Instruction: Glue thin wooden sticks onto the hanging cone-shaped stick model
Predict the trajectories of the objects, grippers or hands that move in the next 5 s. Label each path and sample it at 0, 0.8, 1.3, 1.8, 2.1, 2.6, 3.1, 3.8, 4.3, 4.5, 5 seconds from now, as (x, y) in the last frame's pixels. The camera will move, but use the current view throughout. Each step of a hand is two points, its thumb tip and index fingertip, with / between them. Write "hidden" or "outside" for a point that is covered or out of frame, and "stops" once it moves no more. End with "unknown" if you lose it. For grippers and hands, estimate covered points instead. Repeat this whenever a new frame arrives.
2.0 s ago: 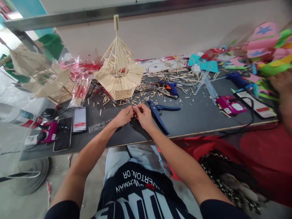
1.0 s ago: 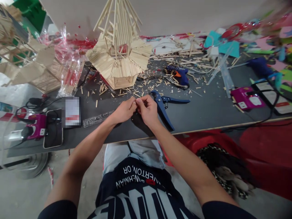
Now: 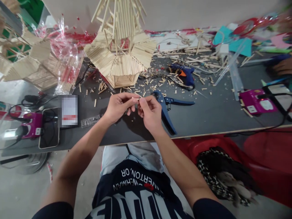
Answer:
short thin wooden stick: (138, 99) (131, 101) (140, 100) (140, 102) (140, 101) (138, 97) (136, 95) (135, 97) (134, 97) (134, 97) (132, 95)
blue plier-style cutter: (166, 109) (166, 109) (166, 109) (166, 109) (166, 109) (168, 109) (147, 107) (141, 107) (140, 107) stops
left hand: (141, 101)/(140, 100) (133, 101)/(129, 98) (136, 104)/(137, 102) (137, 106)/(140, 104) (135, 105)/(138, 102) (132, 101)/(136, 98) (131, 99)/(133, 97) (131, 101)/(133, 99) (131, 100)/(132, 99) (130, 100)/(132, 100) (129, 98)/(132, 98)
right hand: (141, 99)/(141, 107) (132, 103)/(130, 103) (144, 100)/(144, 99) (145, 101)/(145, 101) (156, 105)/(160, 96) (170, 115)/(175, 104) (152, 112)/(145, 119) (146, 115)/(138, 110) (145, 116)/(139, 110) (144, 117)/(138, 110) (143, 115)/(138, 113)

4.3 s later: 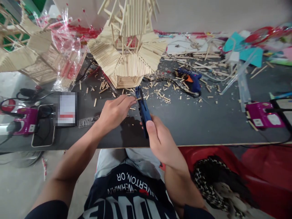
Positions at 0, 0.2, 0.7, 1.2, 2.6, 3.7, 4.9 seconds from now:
short thin wooden stick: (137, 99) (138, 99) (135, 97) (135, 98) (132, 94) hidden hidden
blue plier-style cutter: (144, 112) (144, 112) (141, 111) (141, 111) (143, 106) (149, 111) (147, 108)
left hand: (134, 103)/(134, 102) (133, 103)/(135, 102) (132, 100)/(135, 100) (130, 100)/(134, 100) (130, 96)/(132, 98) (152, 119)/(139, 122) (161, 27)/(129, 55)
right hand: (149, 122)/(141, 114) (147, 122)/(140, 113) (145, 119)/(140, 117) (142, 119)/(142, 129) (143, 117)/(142, 123) (147, 120)/(157, 108) (144, 39)/(140, 39)

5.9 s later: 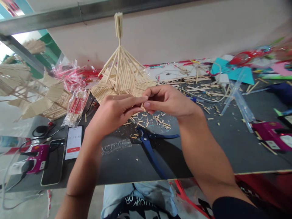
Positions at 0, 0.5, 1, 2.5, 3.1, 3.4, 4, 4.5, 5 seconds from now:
short thin wooden stick: (143, 107) (126, 94) (125, 92) (124, 92) (108, 83) (108, 82) (110, 82) (116, 84) (124, 86)
blue hot glue gun with orange trigger: (193, 99) (193, 99) (192, 84) (177, 65) (177, 65) (179, 63) (183, 61) (185, 59) (191, 81)
left hand: (144, 110)/(148, 103) (124, 96)/(125, 87) (122, 94)/(121, 84) (119, 89)/(119, 80) (110, 86)/(108, 75) (109, 86)/(107, 74) (112, 86)/(110, 75) (116, 90)/(116, 77) (123, 91)/(125, 81)

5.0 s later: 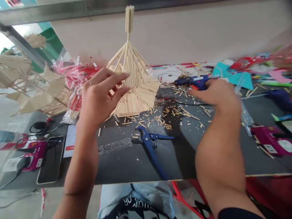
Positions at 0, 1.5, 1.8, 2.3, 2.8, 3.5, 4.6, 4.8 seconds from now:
short thin wooden stick: (130, 83) (147, 97) (143, 95) (144, 95) (145, 95) (139, 83) stops
blue hot glue gun with orange trigger: (194, 83) hidden (195, 105) stops
left hand: (129, 88)/(132, 77) (158, 98)/(146, 108) (156, 102)/(148, 108) (155, 101)/(145, 109) (141, 95)/(138, 101) (118, 87)/(119, 88) (124, 89)/(121, 90) (124, 88)/(122, 91)
right hand: (188, 92)/(198, 93) (149, 99)/(152, 95) (141, 103)/(146, 96) (143, 106)/(147, 97) (145, 101)/(144, 95) (141, 86)/(139, 80) (143, 86)/(139, 80) (144, 85)/(138, 81)

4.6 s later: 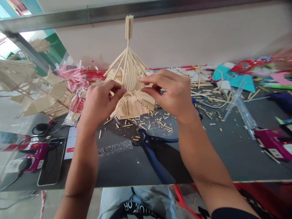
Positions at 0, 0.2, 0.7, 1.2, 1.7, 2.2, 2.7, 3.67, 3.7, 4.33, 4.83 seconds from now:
left hand: (124, 92)/(122, 93) (124, 91)/(123, 94) (121, 92)/(123, 95) (117, 88)/(121, 91) (123, 91)/(123, 99) (124, 93)/(124, 99) (126, 94)/(124, 101) (109, 101)/(108, 100) (108, 101)/(108, 100) (110, 99)/(108, 96) (112, 99)/(111, 97)
right hand: (143, 89)/(139, 83) (144, 88)/(139, 84) (144, 89)/(139, 86) (146, 90)/(145, 80) (139, 89)/(145, 82) (140, 91)/(144, 82) (141, 98)/(148, 85) (183, 89)/(188, 84) (182, 90)/(188, 85) (200, 84)/(192, 85) unknown

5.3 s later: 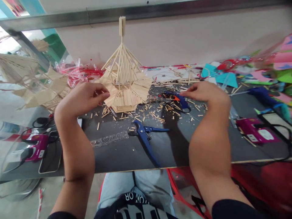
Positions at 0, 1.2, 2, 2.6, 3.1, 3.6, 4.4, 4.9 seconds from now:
left hand: (109, 96)/(108, 97) (109, 88)/(108, 90) (111, 95)/(108, 98) (98, 102)/(93, 108) (102, 104)/(99, 108) (102, 101)/(99, 104) stops

